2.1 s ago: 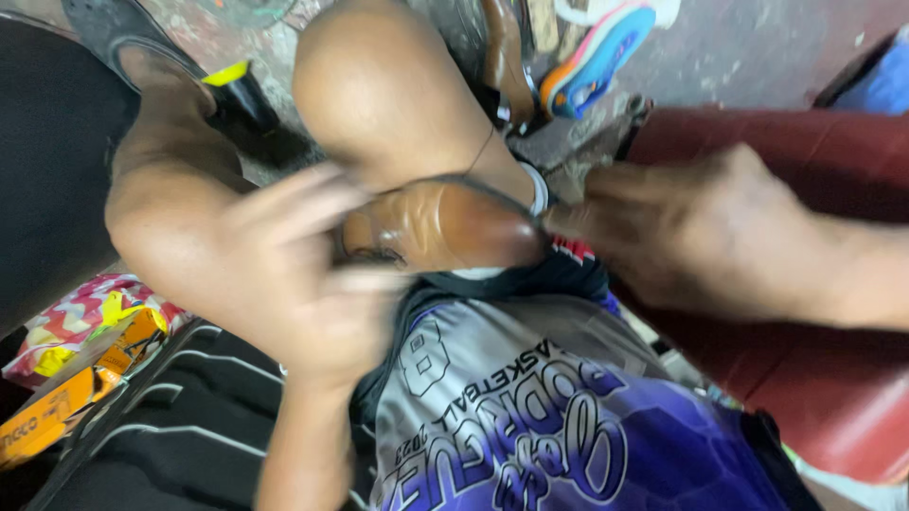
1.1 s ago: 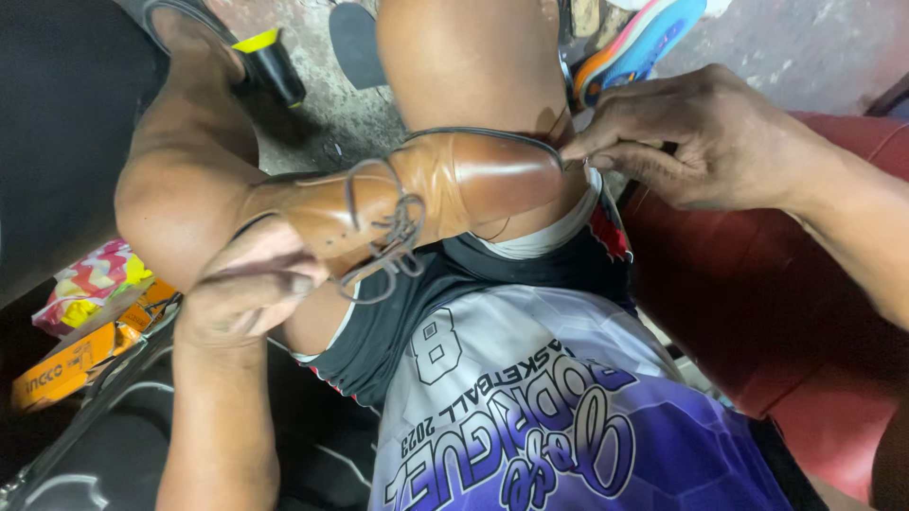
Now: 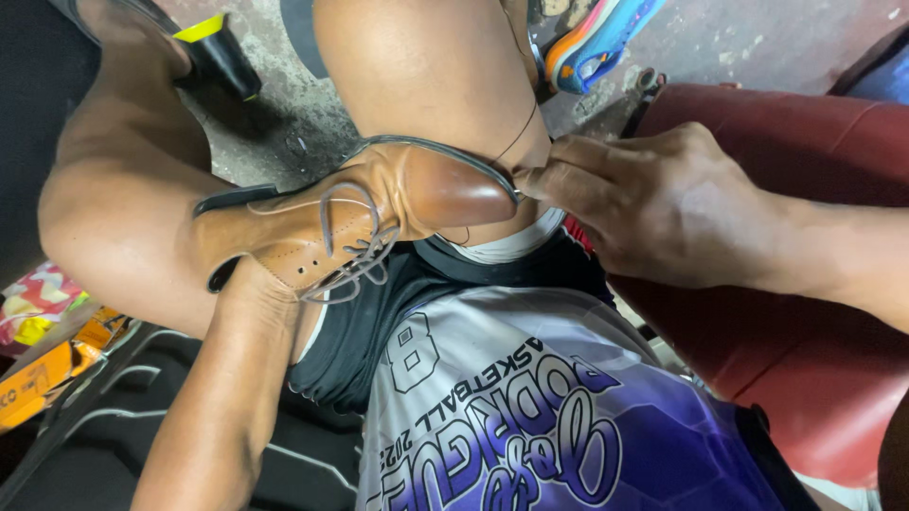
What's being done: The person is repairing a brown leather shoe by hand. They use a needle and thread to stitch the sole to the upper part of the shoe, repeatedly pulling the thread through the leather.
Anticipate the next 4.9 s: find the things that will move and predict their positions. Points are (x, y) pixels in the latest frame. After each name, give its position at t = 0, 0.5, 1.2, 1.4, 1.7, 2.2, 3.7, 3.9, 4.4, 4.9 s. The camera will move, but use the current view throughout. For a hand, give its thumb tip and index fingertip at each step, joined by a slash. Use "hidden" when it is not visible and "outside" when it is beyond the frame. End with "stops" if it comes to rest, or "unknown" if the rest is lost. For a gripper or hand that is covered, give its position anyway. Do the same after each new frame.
brown leather lace-up shoe: (355, 213) (354, 210) (357, 221) (374, 215) (412, 202) (286, 256) (316, 253) (308, 255) (352, 239) (343, 242)
wooden-handled stitching awl: (528, 190) (527, 185) (573, 155) (611, 145) (643, 138) (470, 314) hidden hidden (564, 218) (550, 220)
black stitching thread: (520, 131) (520, 131) hidden hidden hidden hidden hidden hidden (399, 224) (212, 343)
left hand: (384, 183)/(385, 159) (416, 159)/(419, 139) (343, 255)/(348, 233) (259, 329)/(259, 312) (134, 379)/(124, 382) (314, 308)/(295, 273) (310, 318)/(317, 307) (299, 323)/(296, 312) (296, 294)/(282, 300) (170, 329)/(161, 339)
right hand: (582, 206)/(535, 170) (546, 194)/(534, 165) (536, 181)/(537, 154) (588, 177)/(569, 158) (601, 146)/(581, 131) (335, 342)/(262, 335) (423, 297)/(394, 312) (417, 307)/(400, 316) (433, 326)/(400, 324) (420, 322)/(392, 318)

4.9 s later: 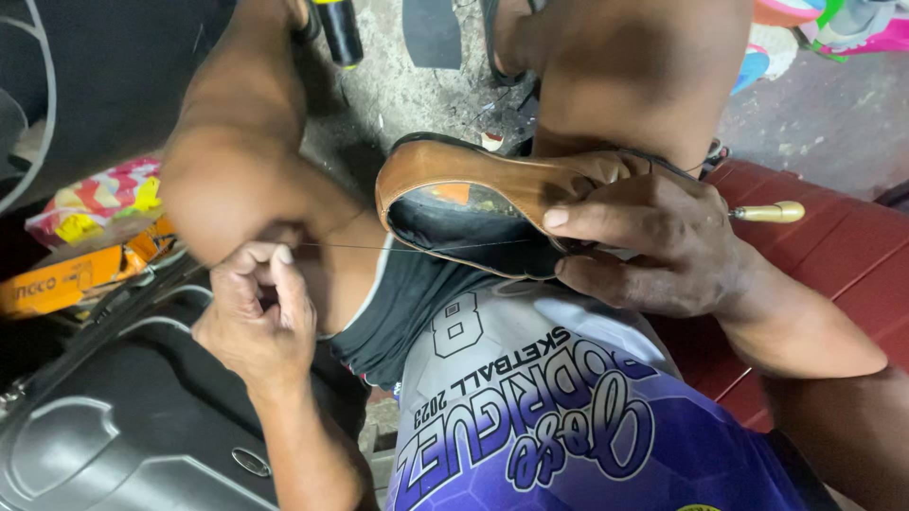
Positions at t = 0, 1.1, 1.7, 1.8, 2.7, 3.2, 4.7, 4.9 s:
brown leather lace-up shoe: (525, 196) (551, 195) (549, 198) (554, 198) (561, 213) (568, 217) (478, 213) (477, 210)
wooden-handled stitching awl: (763, 213) (793, 201) (793, 202) (799, 202) (791, 196) (789, 182) (661, 194) (662, 192)
black stitching thread: (405, 248) (706, 164) (713, 162) (713, 165) (669, 172) (667, 178) hidden hidden
left hand: (283, 242)/(271, 250) (491, 267)/(486, 244) (436, 249)/(455, 262) (461, 246)/(474, 246) (563, 256)/(588, 208) (567, 266)/(592, 234) (471, 238)/(489, 213) (471, 239)/(488, 215)
right hand: (568, 287)/(562, 272) (570, 299)/(550, 288) (566, 305)/(553, 287) (564, 309)/(556, 290) (538, 351)/(502, 315) (552, 354)/(526, 330) (688, 215)/(673, 185) (696, 213)/(680, 183)

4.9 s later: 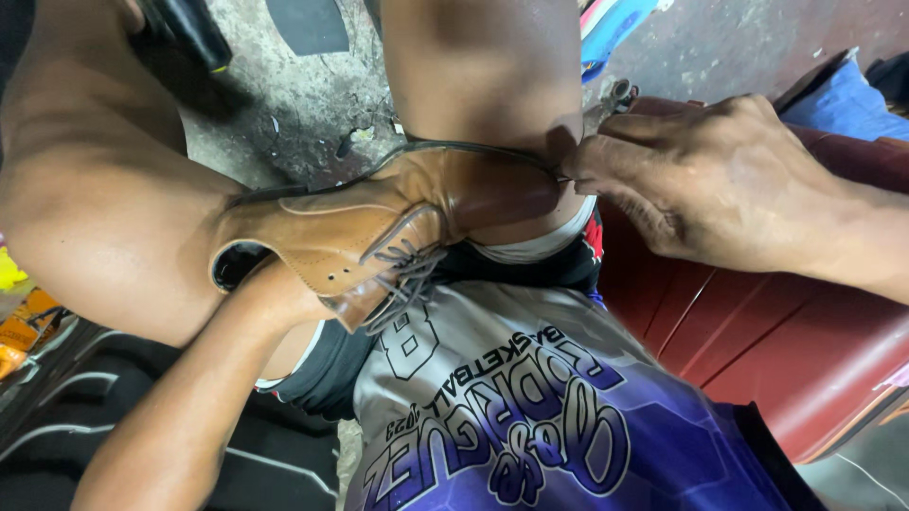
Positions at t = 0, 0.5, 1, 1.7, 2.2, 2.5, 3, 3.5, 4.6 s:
brown leather lace-up shoe: (386, 224) (388, 230) (386, 227) (385, 225) (359, 222) (357, 223) (379, 228) (337, 239) (467, 219)
wooden-handled stitching awl: (571, 179) (574, 175) (569, 181) (586, 172) (597, 165) (603, 141) (625, 128) (627, 130) (586, 132)
black stitching thread: hidden hidden hidden hidden (572, 135) (552, 141) (553, 176) hidden (545, 182)
left hand: (392, 252)/(406, 220) (392, 251)/(404, 219) (395, 243)/(404, 214) (359, 256)/(363, 229) (332, 263)/(334, 238) (331, 259)/(332, 232) (226, 320)/(234, 291) (611, 199)/(624, 156) (550, 249)/(564, 139)
right hand: (612, 196)/(587, 167) (628, 206)/(580, 173) (609, 204)/(571, 170) (609, 213)/(607, 181) (588, 206)/(629, 144) (582, 200)/(637, 128) (598, 192)/(645, 113) (598, 196)/(651, 128) (567, 160)/(563, 149)

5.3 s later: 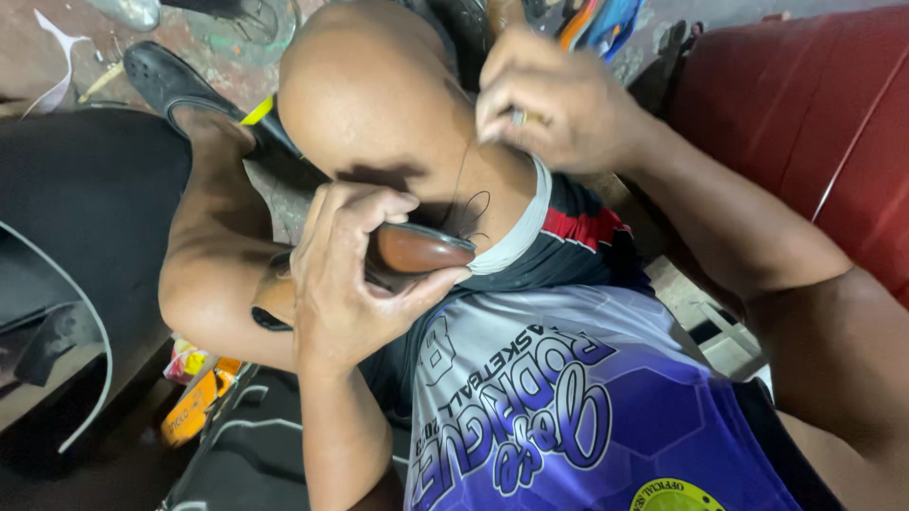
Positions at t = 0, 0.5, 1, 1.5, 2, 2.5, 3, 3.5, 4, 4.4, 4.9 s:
brown leather lace-up shoe: (405, 253) (406, 248) (407, 246) (302, 299) (308, 293) (293, 292) (300, 307) (328, 289) (335, 293) (327, 293) (327, 290)
wooden-handled stitching awl: (523, 116) (527, 152) (532, 190) (536, 171) (528, 186) (511, 192) (569, 137) (574, 65) hidden hidden hidden
black stitching thread: (469, 196) (472, 204) (476, 213) (478, 211) (483, 213) (450, 220) (504, 165) (505, 241) (514, 244) (491, 224) (504, 216)
left hand: (467, 266)/(398, 201) (460, 260)/(405, 194) (460, 257)/(415, 187) (487, 218)/(476, 196) (475, 207)/(463, 196) (441, 238)/(427, 218) (494, 244)/(481, 149) (526, 262)/(465, 125) (517, 248)/(450, 116) (496, 220)/(401, 89) (501, 224)/(399, 83)

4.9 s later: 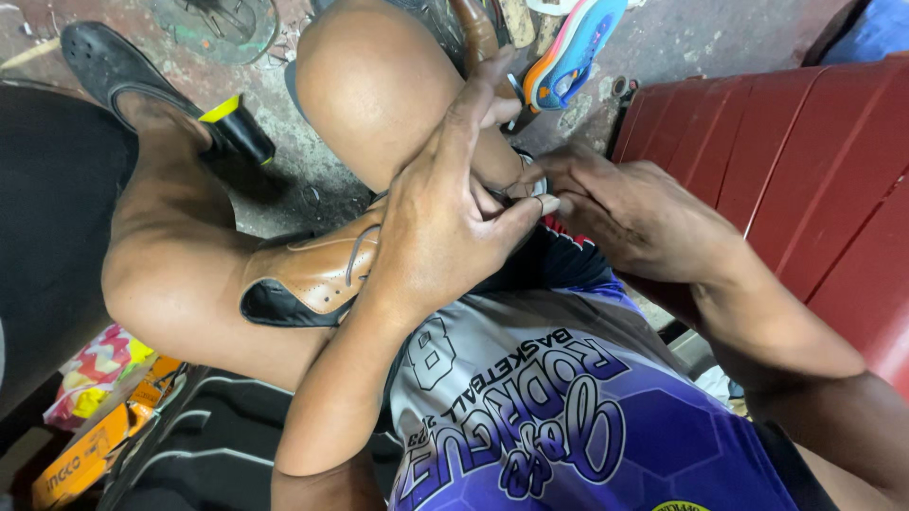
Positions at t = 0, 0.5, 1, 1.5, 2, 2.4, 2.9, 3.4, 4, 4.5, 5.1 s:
brown leather lace-up shoe: (330, 273) (387, 266) (395, 260) (394, 257) (400, 263) (391, 260) (398, 262) (401, 261) (400, 262) (372, 279) (388, 275)
wooden-handled stitching awl: hidden hidden (550, 195) (545, 193) (549, 202) hidden hidden hidden hidden hidden (531, 225)
black stitching thread: (540, 202) (532, 192) (541, 189) (538, 183) (543, 187) (293, 326) (272, 370) (238, 353) (229, 357) (220, 362) (243, 365)
left hand: (544, 206)/(488, 47) (250, 322)/(251, 310) (354, 328)/(347, 307) (349, 330)/(346, 305) (343, 328)/(318, 338) (221, 367)/(247, 369) (254, 381)/(228, 430) (170, 394)/(136, 406) (336, 326)/(313, 323) (318, 318)/(305, 347) (347, 322)/(354, 310)
right hand: (559, 204)/(540, 173) (512, 262)/(497, 180) (513, 233)/(505, 179) (516, 239)/(511, 186) (514, 246)/(507, 191) (504, 249)/(497, 193) (506, 248)/(503, 196) (512, 244)/(516, 192) (509, 253)/(509, 199) (550, 293)/(505, 176) (497, 282)/(490, 216)

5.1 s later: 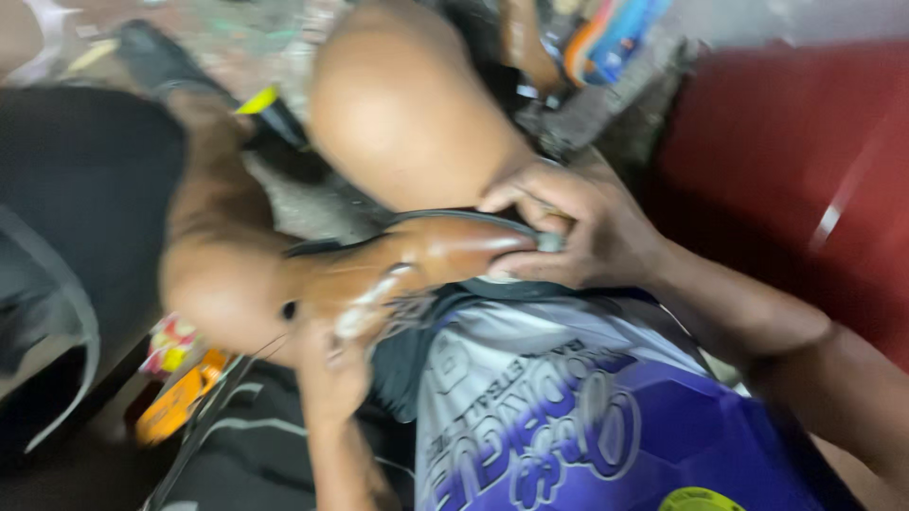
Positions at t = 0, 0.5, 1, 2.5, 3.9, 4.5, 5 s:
brown leather lace-up shoe: (405, 267) (426, 253) (461, 207) (318, 281) (270, 445) (298, 301) (311, 259)
wooden-handled stitching awl: (547, 220) hidden hidden (619, 145) (320, 454) (420, 339) (445, 284)
black stitching thread: (270, 348) (323, 294) (348, 254) (274, 332) hidden (291, 326) (291, 326)
left hand: (366, 311)/(374, 300) (402, 295)/(391, 291) (425, 247)/(413, 252) (488, 246)/(472, 233) (219, 496)/(287, 437) (395, 308)/(423, 288) (429, 253)/(432, 236)

